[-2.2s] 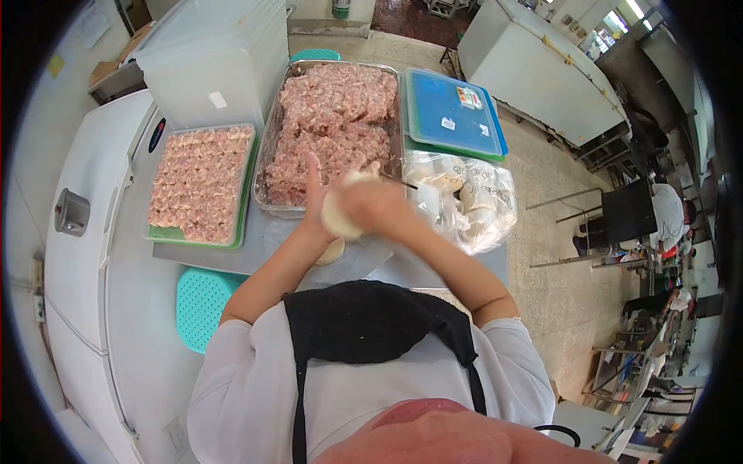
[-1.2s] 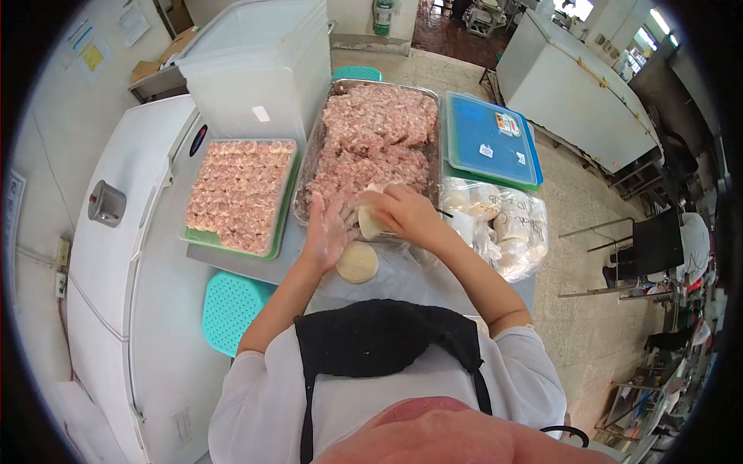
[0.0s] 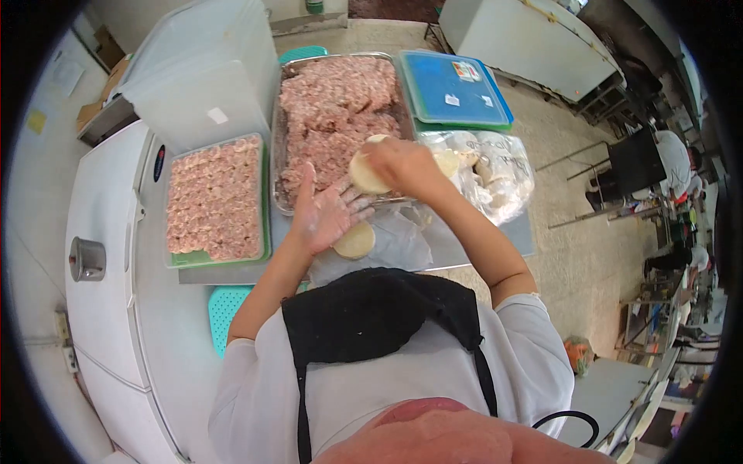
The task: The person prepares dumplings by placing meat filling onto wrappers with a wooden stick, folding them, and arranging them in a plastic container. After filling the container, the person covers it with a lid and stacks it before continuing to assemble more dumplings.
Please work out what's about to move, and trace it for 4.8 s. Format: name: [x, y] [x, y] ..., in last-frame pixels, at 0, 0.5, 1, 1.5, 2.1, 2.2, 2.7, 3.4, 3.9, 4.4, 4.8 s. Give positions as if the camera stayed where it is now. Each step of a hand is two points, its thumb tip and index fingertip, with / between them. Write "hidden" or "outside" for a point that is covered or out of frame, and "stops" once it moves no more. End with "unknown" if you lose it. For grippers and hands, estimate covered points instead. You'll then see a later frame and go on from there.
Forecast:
stack of round dumpling wrappers: [369, 169] [444, 176] [436, 177] [406, 194] [361, 186] [377, 183] [405, 191] [337, 239] [331, 253] stops
stack of round dumpling wrappers: [354, 240] [354, 240] [354, 240] [354, 240] [354, 240] [354, 240] [362, 237] [288, 223] [359, 153] [348, 184] [332, 235]
left hand: [307, 160]/[365, 168] [369, 151]/[417, 154] [386, 166]/[402, 159] [368, 185]/[397, 159] [321, 172]/[363, 169] [361, 210]/[366, 189] [372, 238]/[364, 211] [263, 224]/[272, 212] [306, 159]/[337, 145] [284, 161]/[349, 146] [282, 180]/[342, 165]
right hand: [375, 160]/[373, 141] [448, 152]/[442, 140] [412, 187]/[411, 172] [408, 196]/[401, 163] [374, 182]/[371, 161] [386, 179]/[386, 158] [402, 187]/[396, 171] [352, 227]/[354, 209] [357, 157]/[360, 138] [358, 179]/[346, 158] [330, 224]/[307, 216]

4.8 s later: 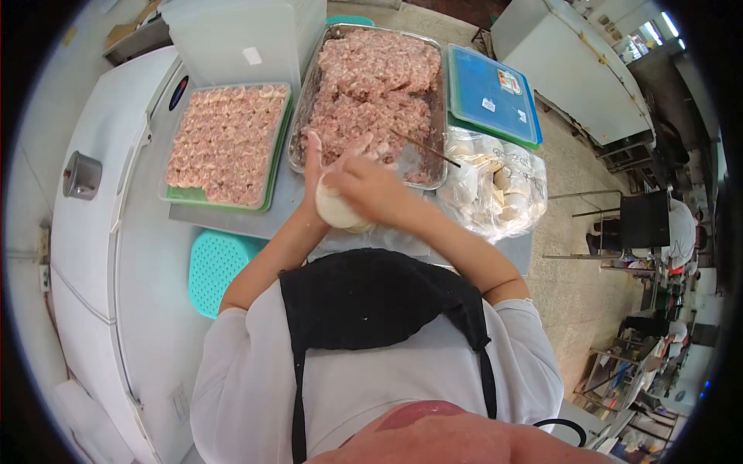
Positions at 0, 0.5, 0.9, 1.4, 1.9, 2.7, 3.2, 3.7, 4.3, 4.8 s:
stack of round dumpling wrappers: [339, 203] [357, 204] stops
flat wooden stick: [425, 147] [425, 147] [404, 137] [386, 143] [378, 147] [367, 155] [361, 147] [391, 146] [454, 131] [432, 148]
dumpling wrapper / dumpling: hidden hidden hidden [363, 205] [309, 171] [285, 137] [298, 136] [341, 129] [383, 118] [392, 139]
left hand: [304, 133]/[369, 134] [304, 179]/[323, 180] [346, 205]/[346, 182] [357, 210]/[355, 207] [284, 156]/[303, 150] [263, 127]/[276, 119] [277, 124]/[290, 115] [301, 108]/[333, 104] [358, 100]/[371, 92] [399, 151]/[400, 129]
right hand: [343, 190]/[322, 175] [363, 187]/[358, 175] [424, 152]/[417, 138] [425, 150]/[417, 142] [384, 167]/[390, 167] [386, 156]/[392, 159] [379, 151]/[385, 163] [422, 167]/[421, 152] [463, 145]/[453, 133] [450, 157]/[440, 144]

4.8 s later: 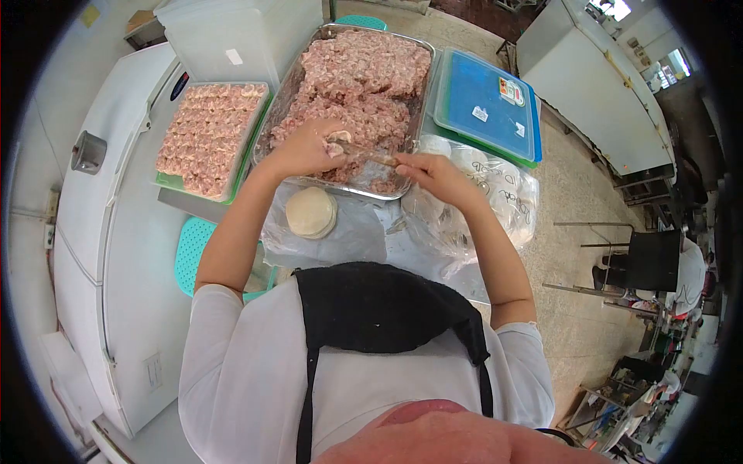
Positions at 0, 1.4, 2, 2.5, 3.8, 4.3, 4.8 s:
flat wooden stick: [371, 155] [306, 166] [255, 125] [325, 164] [301, 161] [295, 167] [342, 157]
dumpling wrapper / dumpling: [337, 144] [271, 155] [223, 142] [269, 158] [164, 171] [177, 175] hidden
left hand: [342, 157]/[348, 134] [290, 172]/[295, 141] [224, 154]/[245, 103] [282, 181]/[295, 140] [165, 180]/[162, 155] [174, 177]/[176, 149] [173, 179]/[178, 159]
right hand: [400, 167]/[395, 152] [347, 185]/[351, 169] [278, 164]/[285, 141] [353, 191]/[358, 178] [310, 193]/[313, 185] [304, 202]/[307, 194] [367, 173]/[379, 169]

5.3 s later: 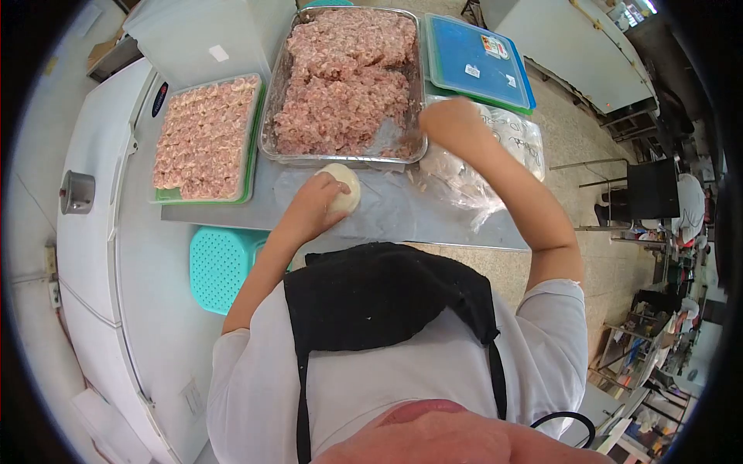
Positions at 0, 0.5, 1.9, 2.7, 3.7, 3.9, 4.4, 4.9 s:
flat wooden stick: hidden hidden [346, 108] [368, 99] [370, 115] [380, 103] [325, 120] [332, 127]
dumpling wrapper / dumpling: [341, 186] [342, 185] [307, 96] [325, 93] [336, 112] [327, 111] [283, 119] [153, 191]
left hand: [340, 203]/[343, 188] [340, 191]/[335, 189] [272, 73]/[309, 69] [346, 99]/[344, 65] [357, 121]/[349, 95] [352, 126]/[341, 106] [302, 129]/[294, 105] [161, 193]/[147, 172]
right hand: [435, 122]/[436, 123] [434, 117]/[436, 118] [373, 125]/[375, 114] [405, 115]/[400, 117] [415, 121]/[406, 114] [420, 114]/[415, 102] [371, 133]/[370, 118] [350, 157]/[348, 149]

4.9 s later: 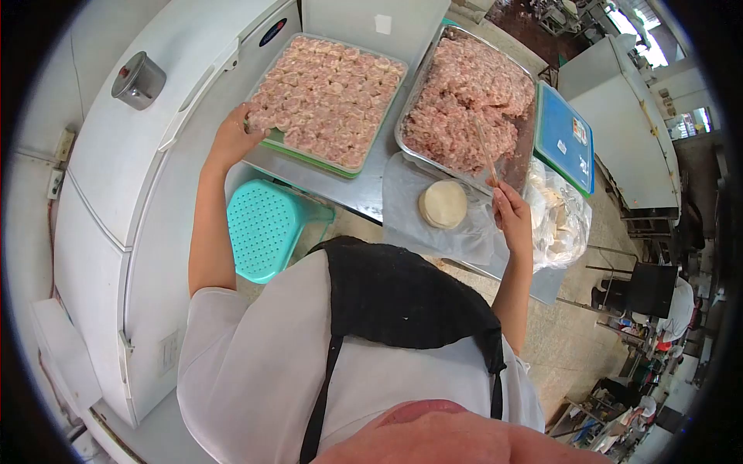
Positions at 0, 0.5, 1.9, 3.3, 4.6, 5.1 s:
flat wooden stick: [486, 155] [471, 155] hidden [481, 178] [496, 140] [515, 152]
dumpling wrapper / dumpling: [257, 119] [272, 123] hidden hidden hidden hidden
dumpling wrapper / dumpling: hidden hidden [458, 202] [403, 123] [483, 120] [476, 122]
left hand: [266, 126]/[256, 97] [271, 130]/[275, 94] [457, 205]/[453, 199] [397, 106]/[402, 102] [458, 89]/[481, 96] [451, 81]/[476, 95]
right hand: [495, 187]/[489, 179] [481, 186]/[476, 178] [538, 175]/[539, 176] [497, 181]/[502, 189] [501, 154]/[501, 143] [534, 179]/[534, 164]

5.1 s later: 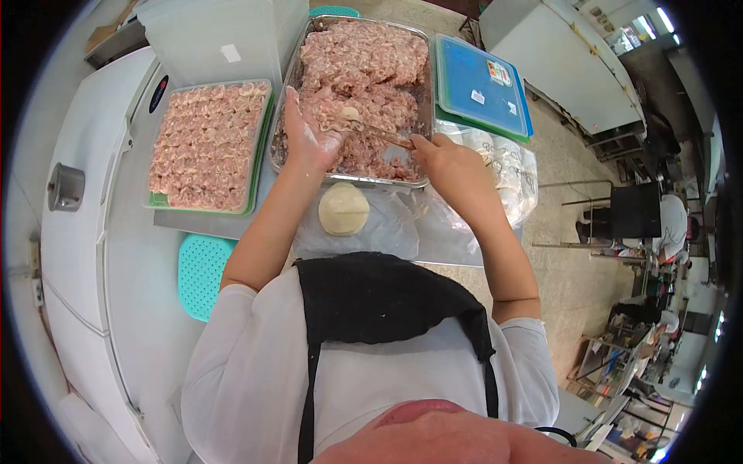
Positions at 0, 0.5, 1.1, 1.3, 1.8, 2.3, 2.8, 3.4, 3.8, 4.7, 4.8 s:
flat wooden stick: [381, 133] [415, 137] [383, 135] [415, 140] [394, 148] [306, 158] [360, 159] [369, 161] [379, 151] [405, 167] [399, 160]
dumpling wrapper / dumpling: [333, 117] [370, 131] [346, 134] [347, 136] [347, 144] [238, 161] [143, 190] [156, 191] [162, 194] hidden hidden
round dumpling wrapper: [344, 208] [344, 208] [344, 208] [344, 208] [344, 208] [344, 208] [344, 208] [344, 208] [344, 208] [346, 203] [343, 192]
left hand: [289, 87]/[329, 86] [381, 132]/[376, 84] [366, 139]/[351, 130] [363, 148]/[347, 118] [365, 157]/[357, 136] [258, 173]/[252, 152] [148, 200]/[139, 178] [158, 195]/[152, 166] [143, 194]/[144, 174] [353, 200]/[350, 192] [339, 182]/[338, 178]
right hand: [415, 156]/[412, 138] [443, 148]/[435, 144] [421, 145]/[417, 134] [439, 146]/[436, 140] [439, 163]/[439, 146] [346, 176]/[347, 159] [374, 187]/[374, 177] [382, 188]/[381, 179] [404, 172]/[406, 169] [425, 165]/[432, 164] [422, 163]/[428, 163]

